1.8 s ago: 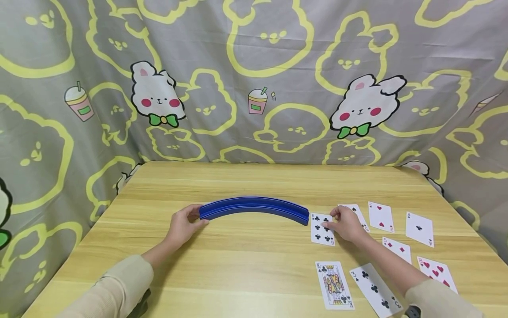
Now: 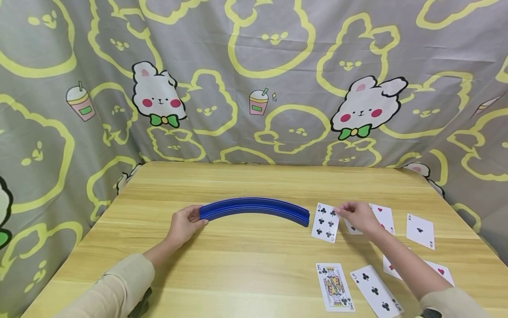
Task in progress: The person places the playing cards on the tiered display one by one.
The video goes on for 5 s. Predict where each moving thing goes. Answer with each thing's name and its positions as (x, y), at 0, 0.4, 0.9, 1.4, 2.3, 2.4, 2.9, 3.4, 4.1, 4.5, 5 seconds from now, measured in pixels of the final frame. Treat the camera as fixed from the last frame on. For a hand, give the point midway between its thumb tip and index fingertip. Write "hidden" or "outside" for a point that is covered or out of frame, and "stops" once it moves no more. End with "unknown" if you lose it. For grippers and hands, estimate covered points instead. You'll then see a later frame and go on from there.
six of clubs playing card: (325, 223) (327, 215) (318, 207) (299, 202) (276, 199) (272, 198) (254, 196) (240, 195) (223, 191) (216, 191) (214, 193)
right hand: (339, 213) (340, 205) (333, 197) (313, 193) (288, 191) (284, 190) (265, 187) (250, 186) (231, 183) (224, 182) (221, 184)

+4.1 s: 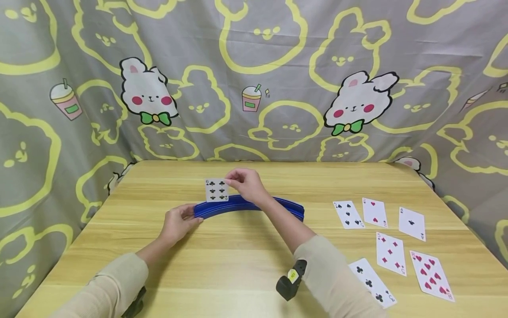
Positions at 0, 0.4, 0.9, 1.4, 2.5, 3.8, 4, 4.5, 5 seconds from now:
six of clubs playing card: (217, 190) (210, 190) (208, 191) stops
right hand: (225, 181) (218, 181) (215, 182) (214, 184) (221, 181) (274, 185) (282, 190) (300, 203) (314, 219)

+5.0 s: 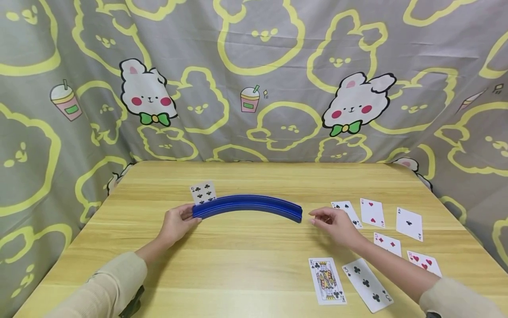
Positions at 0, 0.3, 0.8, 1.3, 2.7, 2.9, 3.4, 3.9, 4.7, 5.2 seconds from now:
king of clubs playing card: (328, 280) (328, 280) (328, 280) (328, 280) (326, 280) (325, 277) (325, 266) (318, 252) (300, 232) (286, 223)
right hand: (312, 219) (317, 228) (325, 240) (330, 252) (329, 263) (330, 261) (330, 249) (326, 236) (313, 219) (299, 213)

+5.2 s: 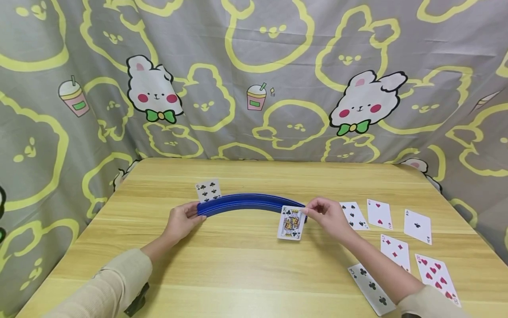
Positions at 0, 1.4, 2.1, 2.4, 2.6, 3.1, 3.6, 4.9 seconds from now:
king of clubs playing card: (291, 223) (254, 214) (235, 208) (229, 206) (225, 203) (215, 200) stops
right hand: (305, 213) (265, 203) (244, 197) (237, 195) (233, 193) (222, 192) (218, 192) (218, 193)

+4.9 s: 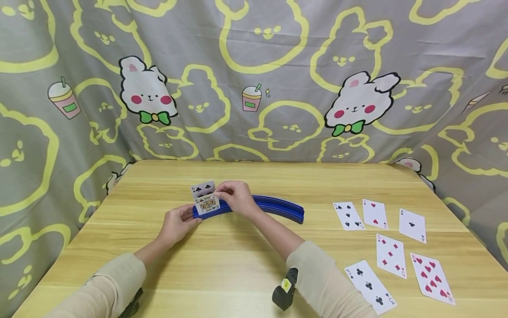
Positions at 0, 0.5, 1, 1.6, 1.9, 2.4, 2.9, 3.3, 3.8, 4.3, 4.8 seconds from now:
right hand: (213, 195) (214, 194) (213, 195) (221, 191) (233, 189) (250, 191) (264, 198) (282, 200) (307, 199) (326, 199) (341, 199)

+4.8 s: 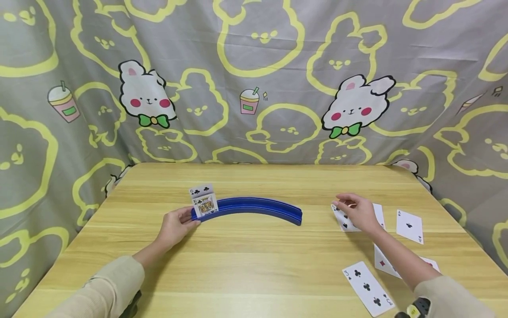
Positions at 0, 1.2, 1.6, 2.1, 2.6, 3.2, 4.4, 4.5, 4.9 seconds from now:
five of spades playing card: (344, 218) (346, 217) (345, 218) (342, 218) (345, 217) (343, 218) (325, 207) (322, 205) (309, 203)
right hand: (338, 201) (350, 206) (350, 208) (349, 210) (353, 204) (353, 204) (343, 194) (340, 193) (327, 191)

